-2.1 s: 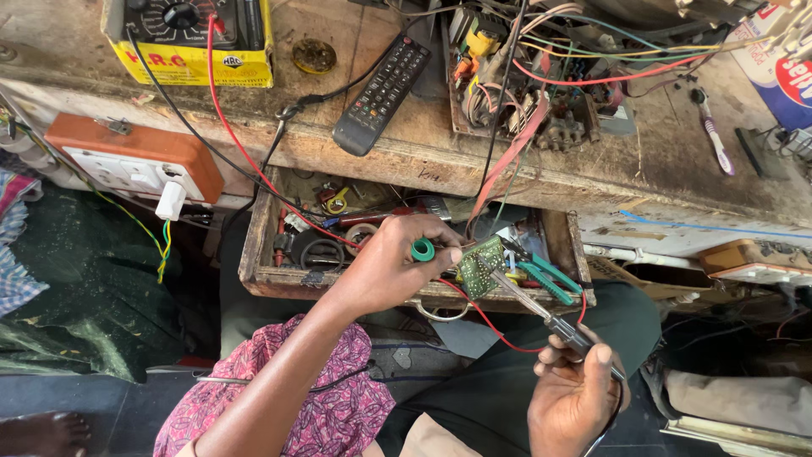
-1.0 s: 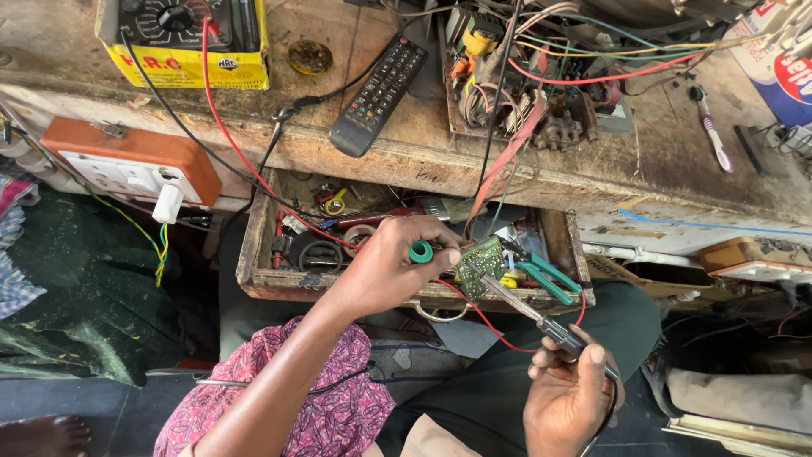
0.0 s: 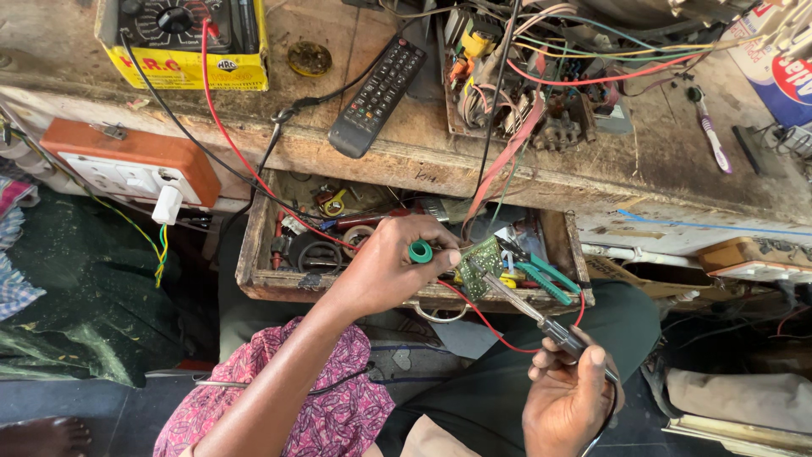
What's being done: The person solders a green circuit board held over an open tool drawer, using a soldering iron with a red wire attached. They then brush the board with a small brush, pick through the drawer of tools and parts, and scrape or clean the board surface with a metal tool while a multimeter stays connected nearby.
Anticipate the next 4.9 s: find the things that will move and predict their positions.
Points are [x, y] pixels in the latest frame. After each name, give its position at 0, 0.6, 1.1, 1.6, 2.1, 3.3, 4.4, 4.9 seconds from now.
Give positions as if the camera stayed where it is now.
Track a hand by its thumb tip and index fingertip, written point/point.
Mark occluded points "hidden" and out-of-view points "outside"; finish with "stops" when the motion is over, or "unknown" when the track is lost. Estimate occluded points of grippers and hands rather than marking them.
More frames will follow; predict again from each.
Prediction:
soldering iron: [548, 326] [546, 325] [538, 325] [532, 330] [535, 330] [700, 262] [562, 320] [552, 317]
right hand: [601, 354]/[573, 332] [601, 355]/[572, 332] [590, 352]/[563, 332] [580, 365]/[558, 341] [585, 367]/[561, 341] [734, 302]/[710, 284] [618, 346]/[587, 329] [604, 342]/[576, 323]

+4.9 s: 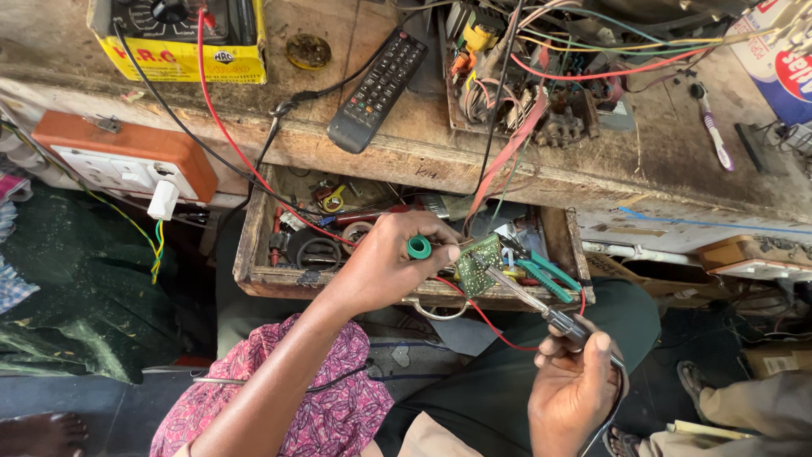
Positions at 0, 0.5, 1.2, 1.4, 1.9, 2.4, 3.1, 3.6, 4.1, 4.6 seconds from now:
right hand: [606, 341]/[578, 321] [596, 358]/[579, 333] [605, 351]/[577, 327] [605, 350]/[578, 326] [604, 347]/[578, 323] [605, 347]/[577, 323] [603, 350]/[573, 328] [609, 352]/[578, 328] stops

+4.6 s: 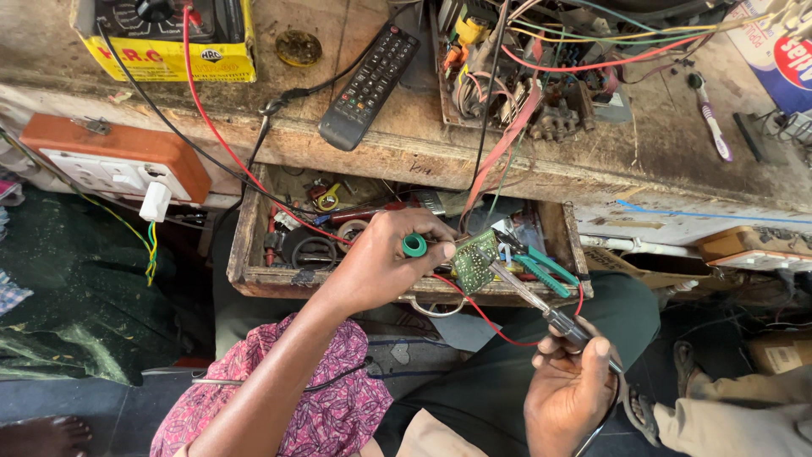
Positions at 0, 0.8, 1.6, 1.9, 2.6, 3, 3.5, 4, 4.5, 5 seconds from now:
green circuit board: [475, 261] [474, 262] [482, 259] [493, 259] [481, 261] stops
soldering iron: [553, 316] [553, 317] [624, 298] [720, 249] [577, 310] [566, 304] [565, 304] [567, 304] [576, 306] [563, 307]
right hand: [608, 345]/[575, 322] [607, 346]/[577, 322] [679, 339]/[650, 314] [763, 288]/[732, 273] [641, 334]/[604, 317] [624, 326]/[591, 310] [622, 325]/[588, 309] [621, 327]/[596, 306] [634, 328]/[598, 313] [621, 332]/[589, 314]

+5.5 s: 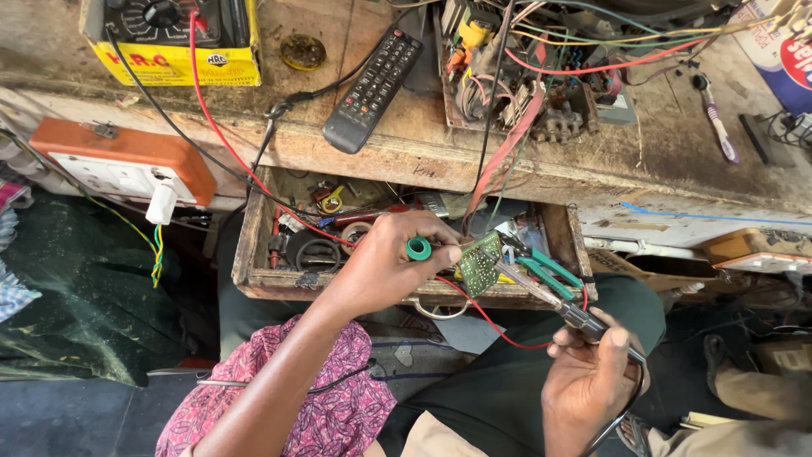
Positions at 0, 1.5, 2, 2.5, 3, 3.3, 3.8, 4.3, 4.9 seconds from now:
soldering iron: [567, 310] [568, 312] [561, 312] [555, 313] [557, 314] [556, 314] [556, 314] [612, 322] [585, 317]
left hand: [457, 257]/[456, 244] [459, 257]/[456, 242] [458, 258]/[452, 245] [457, 257]/[454, 242] [458, 255]/[456, 240] [459, 255]/[457, 241] [458, 254]/[457, 239] [452, 237]/[448, 233] [454, 237]/[450, 234]
right hand: [625, 336]/[593, 318] [629, 335]/[595, 319] [615, 335]/[585, 315] [608, 337]/[576, 318] [614, 340]/[582, 319] [614, 339]/[581, 318] [612, 340]/[580, 318] [678, 361]/[634, 342] [645, 344]/[613, 325]

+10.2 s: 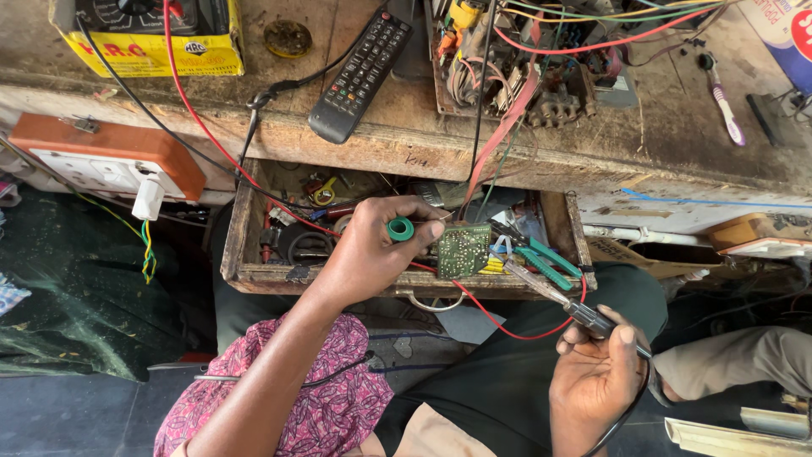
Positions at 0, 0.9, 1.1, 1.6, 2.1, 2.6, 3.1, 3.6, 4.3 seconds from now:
green circuit board: [463, 250] [464, 250] [464, 250] [464, 251] [465, 251] [465, 251] [465, 249] [466, 249] [485, 248]
soldering iron: [575, 308] [578, 309] [575, 307] [579, 309] [577, 309] [577, 309] [576, 309] [589, 308] [768, 228]
green solder wire spool: [400, 228] [401, 229] [401, 228] [401, 229] [401, 229] [401, 229] [402, 229] [403, 228] [416, 225]
left hand: [439, 226]/[437, 224] [441, 228]/[438, 225] [440, 228]/[437, 225] [443, 228]/[438, 222] [441, 228]/[436, 225] [443, 227]/[440, 224] [444, 225]/[443, 222] [445, 226]/[442, 221] [460, 226]/[460, 217]
right hand: [632, 332]/[602, 316] [636, 334]/[604, 317] [633, 333]/[603, 317] [638, 334]/[607, 317] [634, 334]/[602, 315] [633, 335]/[604, 318] [634, 332]/[602, 318] [648, 332]/[617, 316] outside/[787, 244]

